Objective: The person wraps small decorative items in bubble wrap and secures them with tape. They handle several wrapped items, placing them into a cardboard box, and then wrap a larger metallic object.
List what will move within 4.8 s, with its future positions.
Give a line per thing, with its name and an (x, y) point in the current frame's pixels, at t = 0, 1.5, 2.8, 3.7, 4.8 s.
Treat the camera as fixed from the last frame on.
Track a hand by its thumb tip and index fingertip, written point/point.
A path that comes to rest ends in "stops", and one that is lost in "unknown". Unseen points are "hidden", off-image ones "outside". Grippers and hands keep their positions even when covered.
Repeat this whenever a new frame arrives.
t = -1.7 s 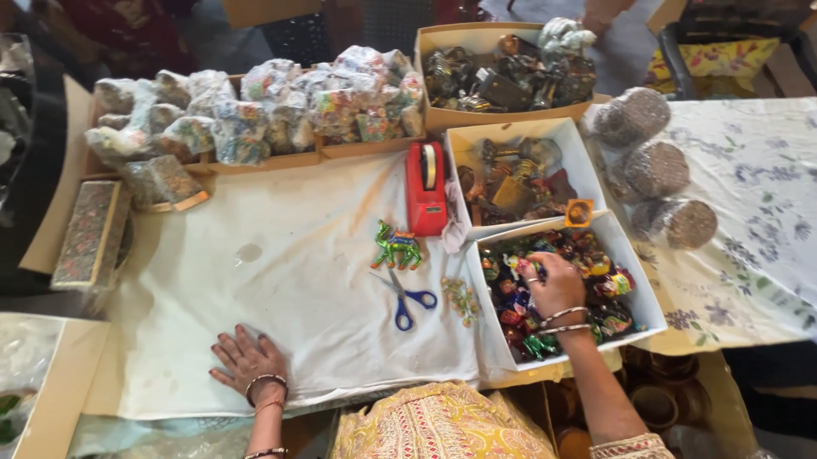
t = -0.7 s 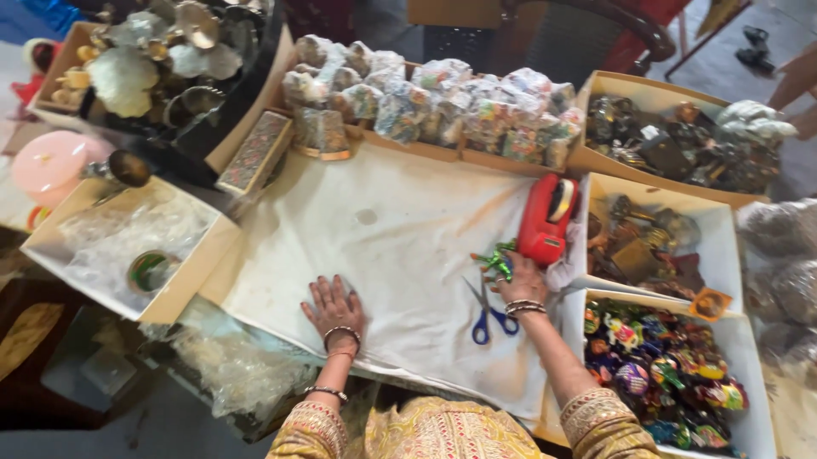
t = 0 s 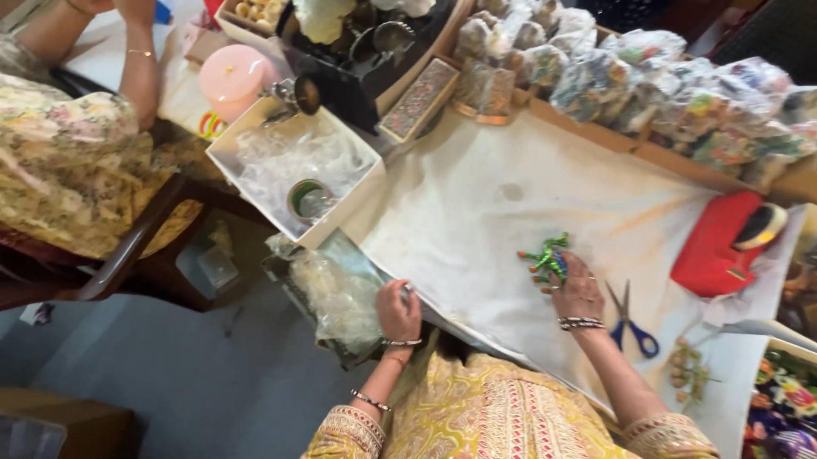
green painted camel figurine: (549, 261) (560, 262) hidden (545, 268) (602, 294)
clear bubble wrap sheet: hidden (388, 284) (489, 285) (454, 251) (466, 252)
left hand: (413, 289)/(406, 281) (374, 288)/(372, 277) (437, 274)/(443, 248) (463, 303)/(466, 267) (475, 312)/(493, 291)
right hand: (552, 274)/(565, 252) (503, 270)/(496, 260) (557, 267)/(557, 265) (543, 269)/(551, 257) (461, 320)/(460, 292)

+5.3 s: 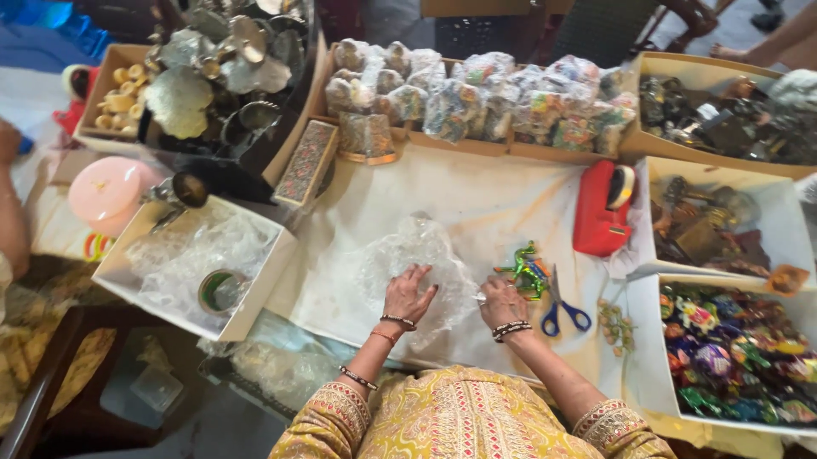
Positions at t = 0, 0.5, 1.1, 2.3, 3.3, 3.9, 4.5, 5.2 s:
clear bubble wrap sheet: (415, 278) (434, 286) (405, 276) (421, 277) (420, 280) (424, 278) (412, 266) (413, 279)
left hand: (436, 288)/(429, 266) (454, 314)/(445, 276) (452, 319)/(434, 286) (464, 322)/(459, 277) (394, 253)/(391, 239) (430, 204)/(433, 208) (462, 293)/(472, 267) (422, 259)/(413, 227)
right hand: (482, 297)/(482, 289) (523, 296)/(524, 296) (632, 292)/(666, 272) (549, 282)/(557, 262) (449, 305)/(452, 269) stops

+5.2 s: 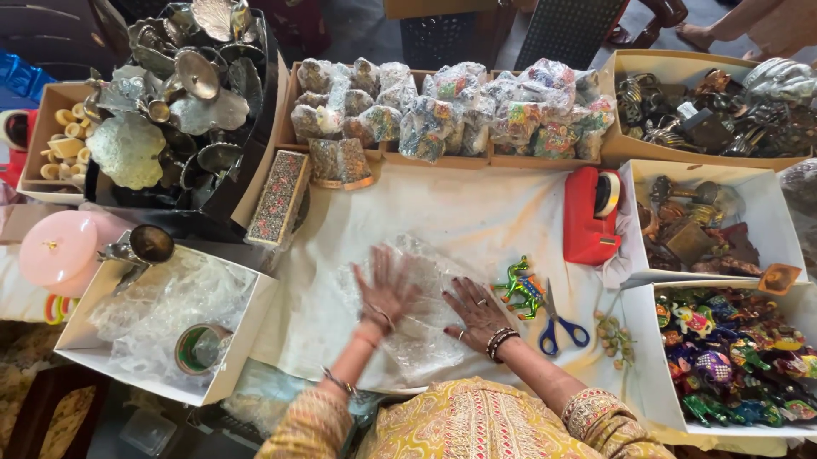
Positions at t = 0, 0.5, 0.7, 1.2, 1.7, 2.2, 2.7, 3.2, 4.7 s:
clear bubble wrap sheet: (408, 306) (411, 306) (411, 308) (435, 315) (462, 298) (424, 302) (418, 293) (416, 286) (391, 295)
left hand: (416, 285)/(404, 253) (416, 338)/(404, 299) (398, 313)/(381, 283) (437, 296)/(433, 288) (469, 351)/(479, 314) (368, 272)/(359, 261) (451, 322)/(452, 288) (446, 320)/(447, 286) (442, 317)/(424, 290)
right hand: (447, 328)/(446, 291) (448, 328)/(448, 289) (448, 328)/(447, 290) (450, 330)/(453, 292) (463, 335)/(455, 292) (453, 328)/(453, 291) (453, 326)/(455, 290) (447, 324)/(451, 287) (778, 126)/outside

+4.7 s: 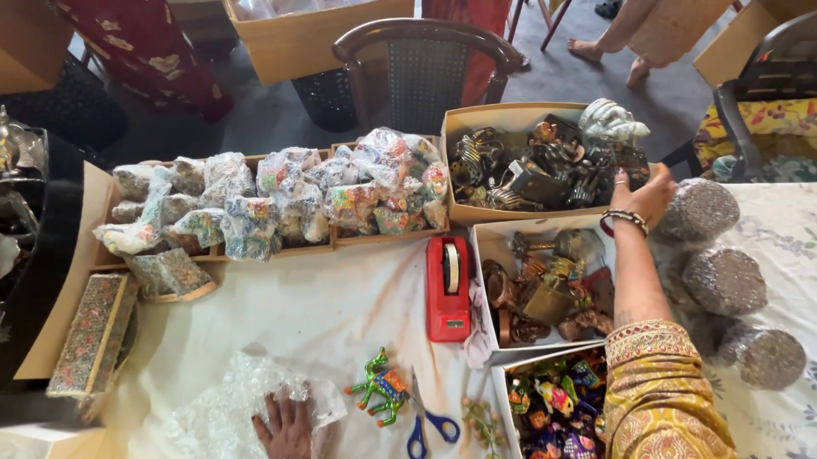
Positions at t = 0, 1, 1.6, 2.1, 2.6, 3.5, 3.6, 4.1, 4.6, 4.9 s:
clear bubble wrap sheet: (255, 408) (252, 413) (229, 448) outside outside (234, 444) (233, 452) (231, 452) (226, 458) outside
silver metal statue: (611, 125) (620, 120) (374, 395) outside (320, 449) (313, 416) (296, 417) (328, 377) (264, 411) (266, 425)
left hand: (321, 421)/(299, 391) (328, 428)/(301, 399) (325, 424)/(300, 394) (290, 442)/(271, 410) (299, 441)/(280, 406) (335, 448)/(339, 404) (338, 452)/(345, 436) outside/(330, 443) outside/(364, 452) outside
right hand: (617, 175)/(652, 165) (634, 145)/(644, 131) (412, 389)/(409, 366) outside/(319, 432) (315, 456)/(334, 402) (331, 399)/(343, 381) (310, 392)/(322, 380) (332, 363)/(348, 346) (267, 443)/(253, 420) outside/(242, 451)

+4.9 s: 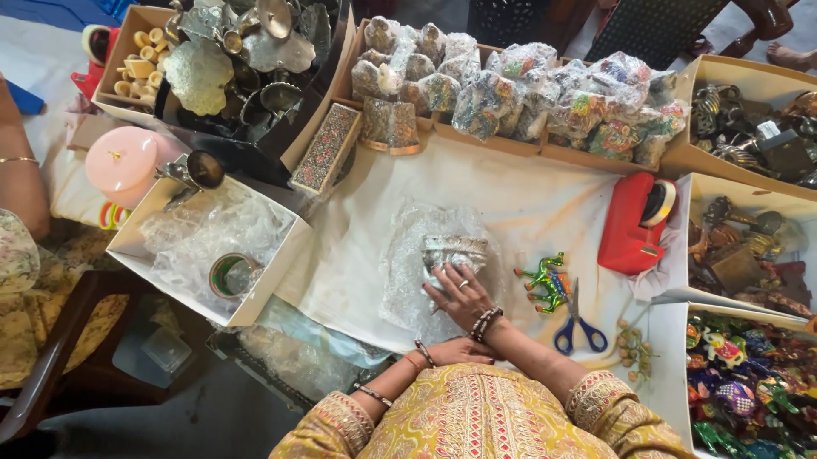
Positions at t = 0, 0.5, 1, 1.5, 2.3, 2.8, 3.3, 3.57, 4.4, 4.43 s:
clear bubble wrap sheet: (431, 274) (431, 274) (435, 276) (439, 276) (462, 273) (468, 277) (456, 268) (453, 259) (436, 261) (434, 261)
left hand: (489, 363)/(499, 358) (402, 277)/(399, 268) (399, 268)/(369, 251) (404, 236)/(398, 241) (443, 256)/(442, 233) (454, 261)/(448, 233) (463, 260)/(451, 232) (468, 274)/(457, 237) (453, 282)/(447, 251) (448, 283)/(439, 247)
right hand: (437, 295)/(425, 279) (456, 299)/(457, 281) (447, 288)/(448, 251) (450, 293)/(449, 255) (494, 262)/(499, 248) (502, 261)/(503, 259) (480, 253)/(480, 252) (478, 250)/(471, 251) (471, 280)/(458, 246) (471, 280)/(460, 246)

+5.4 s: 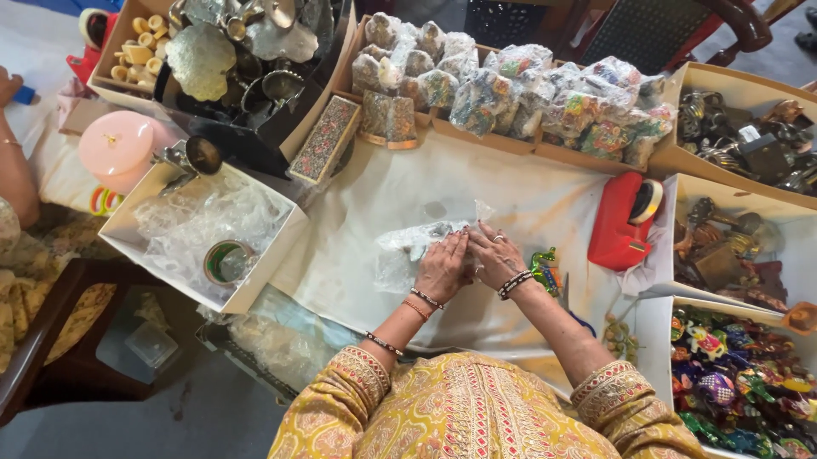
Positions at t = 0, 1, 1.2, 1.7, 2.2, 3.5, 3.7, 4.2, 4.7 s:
left hand: (472, 285)/(463, 234) (464, 272)/(462, 249) (464, 271)/(462, 249) (456, 268)/(461, 246) (456, 263)/(462, 241) (453, 259)/(456, 251) (454, 258)/(454, 241) (448, 256)/(460, 240) (454, 258)/(458, 254)
right hand: (478, 269)/(464, 238) (499, 251)/(518, 251) (502, 266)/(508, 255) (470, 241)/(471, 236) (482, 240)/(477, 240) (496, 218)/(506, 206) (475, 220)/(497, 203) (458, 269)/(452, 256) (503, 247)/(510, 238)

